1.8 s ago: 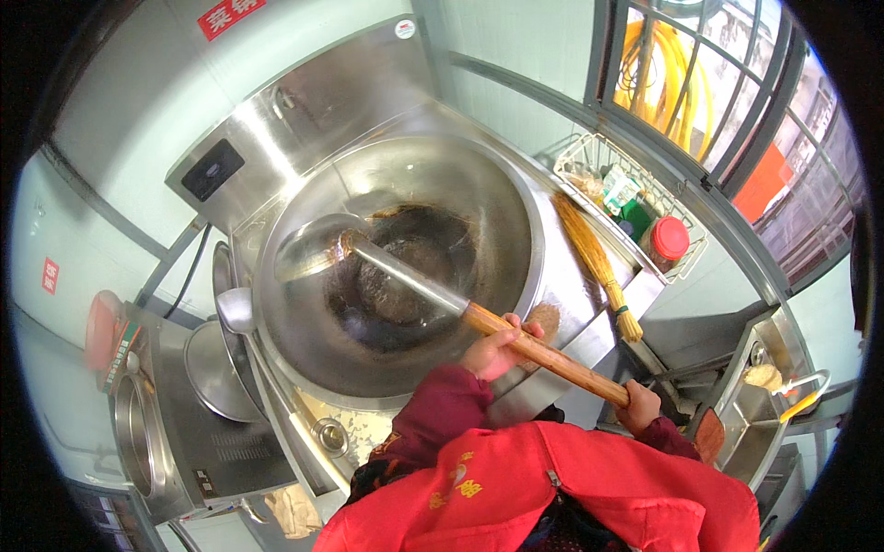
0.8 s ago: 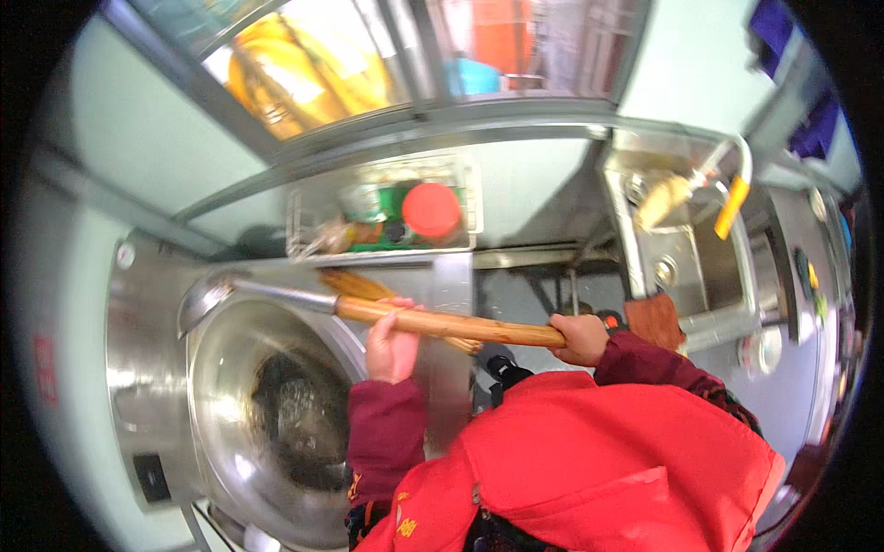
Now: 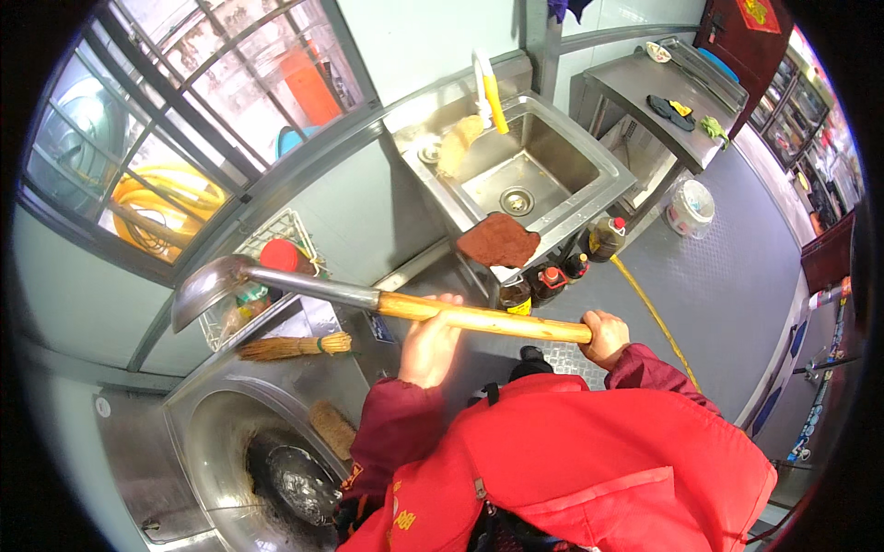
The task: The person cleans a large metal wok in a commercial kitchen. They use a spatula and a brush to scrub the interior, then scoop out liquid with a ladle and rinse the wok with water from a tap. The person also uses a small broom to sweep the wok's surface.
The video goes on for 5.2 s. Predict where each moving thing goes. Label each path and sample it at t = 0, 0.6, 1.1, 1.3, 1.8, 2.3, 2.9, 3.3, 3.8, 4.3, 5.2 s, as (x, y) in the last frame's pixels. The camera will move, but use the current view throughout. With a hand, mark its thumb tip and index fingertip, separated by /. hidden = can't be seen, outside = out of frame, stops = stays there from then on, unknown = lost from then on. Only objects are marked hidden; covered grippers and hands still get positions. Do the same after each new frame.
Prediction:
large steel ladle with wooden handle: (384, 302) (585, 236) (619, 213) (619, 201) (584, 177) (589, 171) (536, 221) hidden hidden hidden hidden
bamboo wok brush: (294, 346) (294, 346) (294, 346) (294, 346) (294, 346) (294, 346) (294, 346) (269, 351) (213, 469) (274, 456) (367, 529)
left hand: (441, 315)/(437, 298) (642, 255)/(645, 249) (658, 232)/(661, 236) (645, 214)/(647, 218) (559, 264)/(562, 263) (470, 374)/(472, 369) (389, 479)/(389, 472) (393, 548)/(390, 549) outside outside unknown
right hand: (582, 334)/(588, 327) (722, 311)/(727, 305) (742, 303)/(748, 288) (742, 276)/(744, 258) (714, 198)/(715, 179) (684, 148)/(673, 116) (398, 299)/(369, 273) (331, 335)/(307, 318) (263, 456)/(238, 446) (293, 419)/(278, 419) (320, 474)/(331, 493)

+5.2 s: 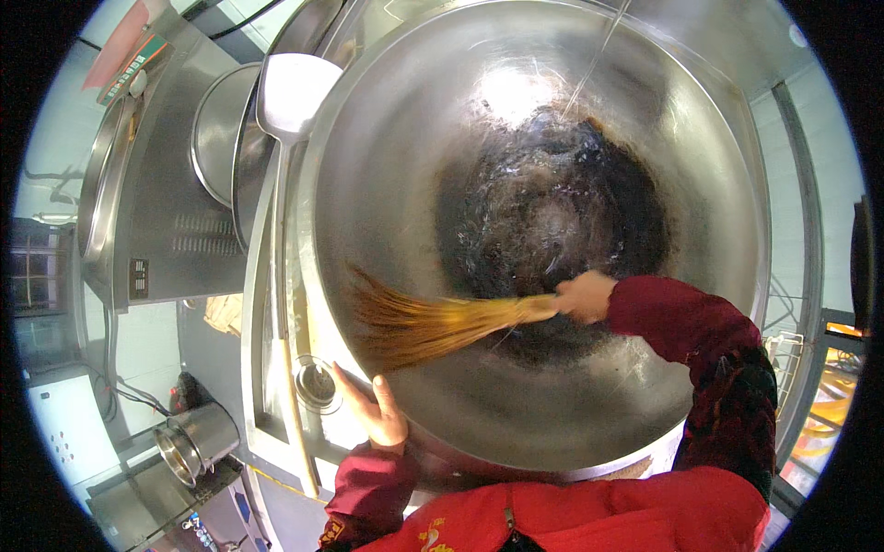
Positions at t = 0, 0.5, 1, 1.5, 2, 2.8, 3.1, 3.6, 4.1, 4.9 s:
bamboo wok brush: (456, 322) (552, 197) (429, 125) (391, 344) (533, 474) (577, 277) (594, 390) (536, 516) (716, 425) (588, 300)
right hand: (574, 307)/(539, 297) (629, 280)/(616, 231) (549, 199)/(518, 139) (573, 340)/(513, 315) (678, 444)/(641, 444) (620, 340)/(612, 298) (629, 433)/(630, 385) (581, 537)/(573, 517) (698, 486)/(708, 459) (614, 357)/(609, 331)

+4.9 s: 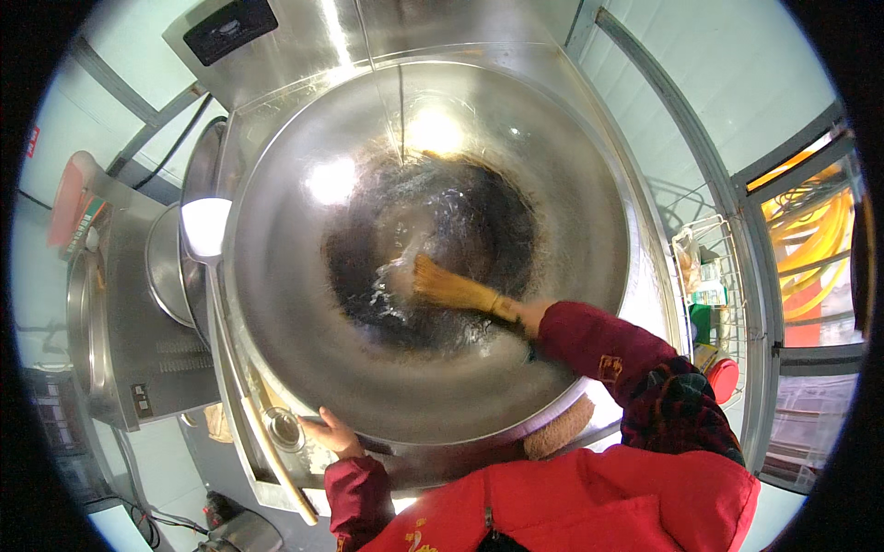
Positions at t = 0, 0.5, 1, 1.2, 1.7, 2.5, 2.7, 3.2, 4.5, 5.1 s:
bamboo wok brush: (467, 294) (489, 157) (402, 269) (455, 264) (526, 309) (584, 348) (578, 367) (505, 372) (639, 351) (639, 351)
long steel spatula with pale handle: (238, 379) (238, 379) (238, 379) (238, 379) (238, 379) (238, 379) (238, 379) (238, 379) (220, 390) (587, 286)
left hand: (320, 409)/(296, 415) (320, 420)/(297, 424) (326, 410)/(299, 415) (325, 404)/(298, 410) (314, 386)/(289, 394) (320, 381)/(291, 390) (321, 375)/(293, 385) (437, 422)/(437, 402) (268, 437)/(263, 431) (622, 320)/(607, 293)
right hand: (527, 331)/(514, 311) (514, 218)/(515, 189) (486, 281)/(454, 268) (539, 295)/(505, 269) (576, 376)/(567, 326) (581, 471)/(606, 427) (568, 487)/(595, 445) (512, 495)/(539, 458) (555, 472)/(569, 446) (597, 456)/(607, 439)

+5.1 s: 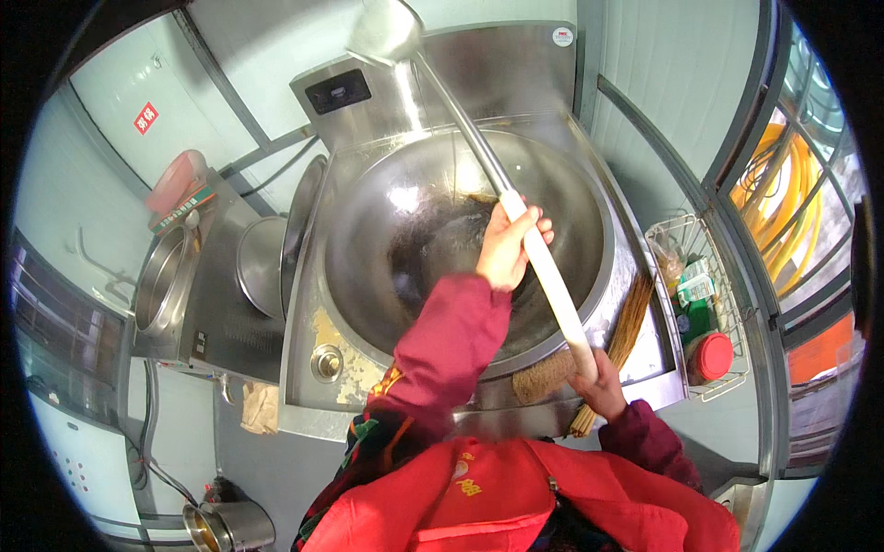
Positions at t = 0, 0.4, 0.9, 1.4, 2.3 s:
long steel spatula with pale handle: (506, 193) (524, 170) (497, 154) (461, 140) (435, 130)
curved steel swivel faucet: (417, 58) (417, 58) (397, 63) (412, 47) (408, 45)
left hand: (532, 214)/(525, 204) (548, 173)/(543, 179) (514, 150)/(513, 156) (475, 134)/(474, 139) (444, 121)/(443, 125)
right hand: (570, 378)/(577, 362) (583, 353)/(594, 328) (564, 316)/(574, 289) (526, 272)/(535, 247) (487, 230)/(498, 210)

